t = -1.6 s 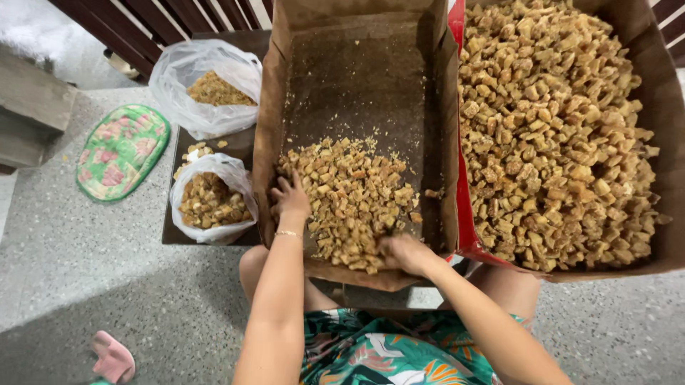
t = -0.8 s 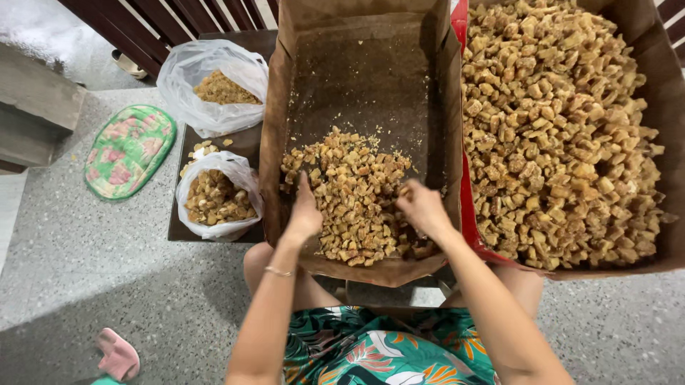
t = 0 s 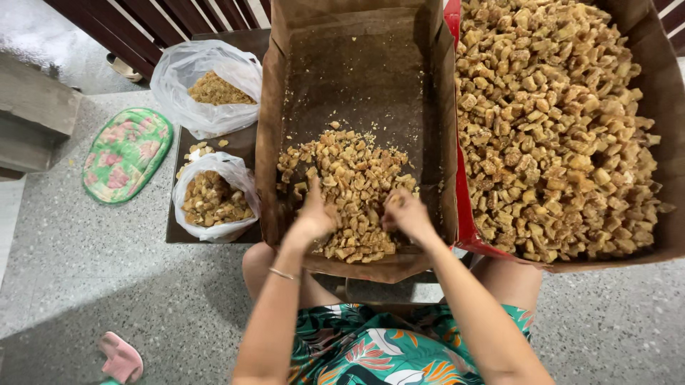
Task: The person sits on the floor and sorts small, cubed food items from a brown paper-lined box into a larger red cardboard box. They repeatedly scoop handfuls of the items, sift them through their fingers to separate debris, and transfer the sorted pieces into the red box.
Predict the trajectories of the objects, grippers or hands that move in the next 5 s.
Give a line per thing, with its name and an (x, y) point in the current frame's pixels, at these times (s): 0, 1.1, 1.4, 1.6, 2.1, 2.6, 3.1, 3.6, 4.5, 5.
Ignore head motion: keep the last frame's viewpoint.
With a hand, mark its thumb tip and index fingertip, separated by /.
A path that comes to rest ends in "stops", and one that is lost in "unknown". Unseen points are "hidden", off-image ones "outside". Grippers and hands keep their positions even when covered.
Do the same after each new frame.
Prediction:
handful of golden fried cubes: hidden hidden (397, 206) (396, 203) (396, 204) (394, 204) (397, 203) (573, 132) hidden hidden
handful of golden fried cubes: hidden hidden hidden hidden hidden hidden hidden hidden (375, 218) (393, 208)
left hand: (330, 222)/(317, 174) (322, 225)/(316, 204) (309, 186)/(313, 169) (333, 204)/(326, 186) (336, 203)/(337, 198) (339, 205)/(341, 196) (352, 196)/(354, 183) (339, 235)/(342, 209) (367, 208)/(375, 194) (331, 190)/(334, 173)
right hand: (388, 206)/(388, 204) (376, 254)/(376, 247) (405, 191)/(389, 186) (416, 187)/(394, 181) (421, 185)/(392, 179) (422, 186)/(391, 179) (416, 187)/(393, 179) (560, 129)/(577, 113) (402, 187)/(381, 188) (412, 184)/(379, 181)

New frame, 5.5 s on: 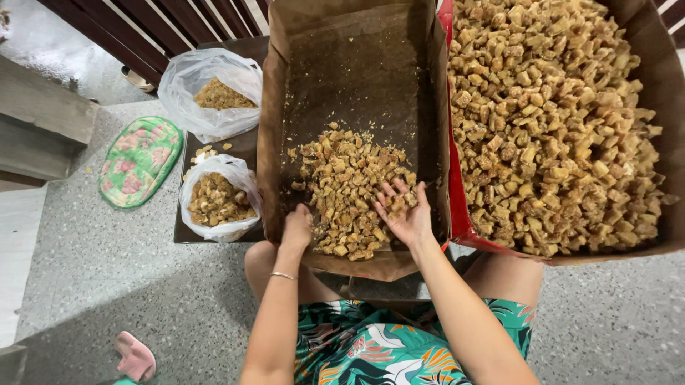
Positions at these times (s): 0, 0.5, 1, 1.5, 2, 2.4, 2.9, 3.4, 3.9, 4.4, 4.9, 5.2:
handful of golden fried cubes: (400, 201) (396, 203) (393, 206) (396, 202) (397, 203) (419, 191) hidden hidden hidden hidden hidden hidden
handful of golden fried cubes: hidden hidden hidden hidden hidden hidden hidden (403, 193) (390, 198) (400, 195) stops
left hand: (307, 222)/(307, 211) (327, 206)/(332, 199) (354, 191)/(344, 173) (343, 182)/(348, 178) (386, 197)/(409, 185) (354, 193)/(362, 179) (399, 224)/(395, 184) (340, 182)/(340, 177) (373, 186)/(384, 172) (358, 206)/(349, 192) (395, 195)/(401, 183) (381, 174)/(387, 164)
right hand: (422, 183)/(395, 181) (418, 180)/(386, 177) (404, 189)/(388, 184) (415, 182)/(391, 174) (419, 181)/(391, 177) (441, 168)/(418, 169) (568, 112)/(595, 96) (413, 179)/(407, 178) (416, 177)/(389, 171) (431, 176)/(398, 168) (429, 176)/(392, 170) (422, 176)/(397, 176)

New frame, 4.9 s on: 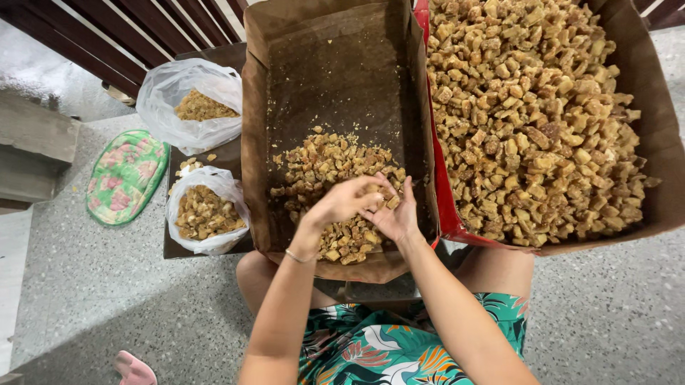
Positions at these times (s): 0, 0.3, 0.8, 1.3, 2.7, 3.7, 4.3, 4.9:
left hand: (378, 197)/(384, 184) (363, 177)/(369, 166) (346, 193)/(363, 169) (372, 190)/(378, 182) (369, 247)/(374, 225) (354, 204)/(364, 203) (368, 242)/(368, 209) (349, 227)/(358, 208)
right hand: (412, 176)/(376, 172) (406, 176)/(380, 177) (415, 180)/(395, 175) (402, 184)/(380, 175) (424, 157)/(425, 151) (406, 165)/(396, 166) (413, 174)/(406, 177) (412, 175)/(403, 177)

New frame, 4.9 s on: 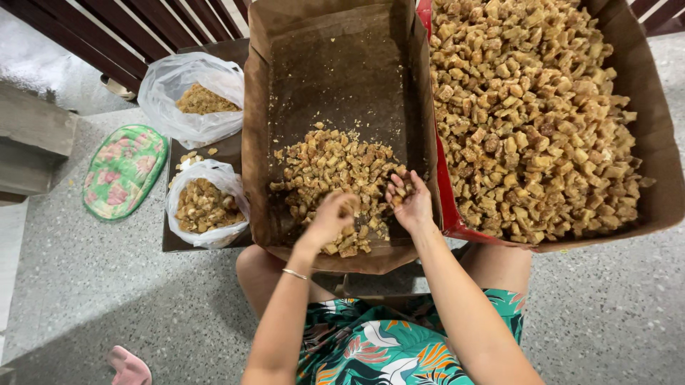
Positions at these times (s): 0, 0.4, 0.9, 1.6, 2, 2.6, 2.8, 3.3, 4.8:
handful of golden fried cubes: (401, 190) (372, 198) (395, 194) (390, 193) (389, 194) (385, 196) (389, 194) hidden hidden
left hand: (349, 222)/(359, 203) (323, 180)/(340, 176) (323, 170)/(330, 158) (336, 212)/(340, 186) (328, 200)/(335, 190) (370, 181)/(372, 170) (324, 206)/(318, 189) (337, 239)/(318, 209) (361, 214)/(357, 200)
right hand: (413, 171)/(404, 173) (393, 175)/(371, 174) (405, 178)/(392, 178) (411, 180)/(393, 168) (409, 181)/(389, 170) (402, 178)/(382, 177) (403, 174)/(388, 175) (577, 85)/(612, 79) (409, 183)/(405, 180)

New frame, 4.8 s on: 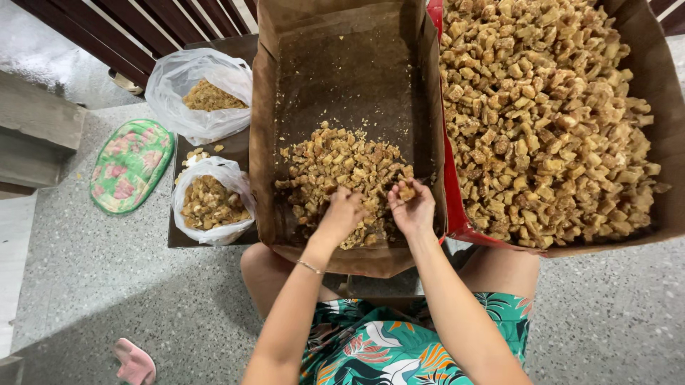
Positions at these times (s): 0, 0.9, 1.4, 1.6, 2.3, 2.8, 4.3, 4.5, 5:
left hand: (366, 213)/(362, 199) (366, 196)/(369, 195) (359, 203)/(363, 195) (374, 206)/(375, 206) (353, 202)/(359, 195) (383, 179)/(393, 173) (366, 193)/(371, 176) (353, 179)/(360, 168) (381, 187)/(387, 178)
right hand: (415, 182)/(411, 179) (432, 171)/(412, 174) (434, 173)/(410, 170) (433, 173)/(410, 169) (433, 174)/(406, 164) (417, 174)/(397, 174) (423, 181)/(417, 179) (416, 175)/(406, 176) (429, 181)/(420, 186)

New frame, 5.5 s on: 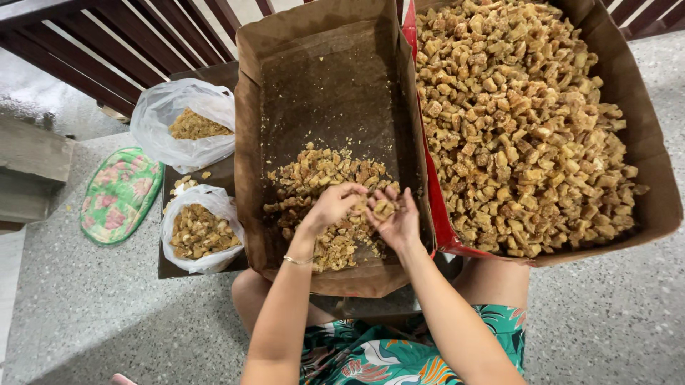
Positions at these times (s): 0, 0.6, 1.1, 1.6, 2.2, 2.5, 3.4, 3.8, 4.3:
handful of golden fried cubes: (382, 209) (364, 267) (355, 258) (374, 217) (412, 184) (555, 128) hidden hidden hidden
left hand: (361, 195)/(368, 193) (394, 207)/(402, 185) (362, 195)/(366, 191) (377, 202)/(383, 199) (330, 221)/(331, 211) (368, 207)/(368, 197) (227, 214)/(217, 209) (265, 208)/(266, 193) (364, 214)/(371, 200)
right hand: (408, 188)/(387, 188) (344, 257)/(346, 264) (341, 246)/(338, 253) (395, 191)/(367, 193) (429, 164)/(417, 176) (582, 104)/(560, 106) (400, 199)/(397, 190) (378, 231)/(380, 213) (391, 226)/(381, 209)

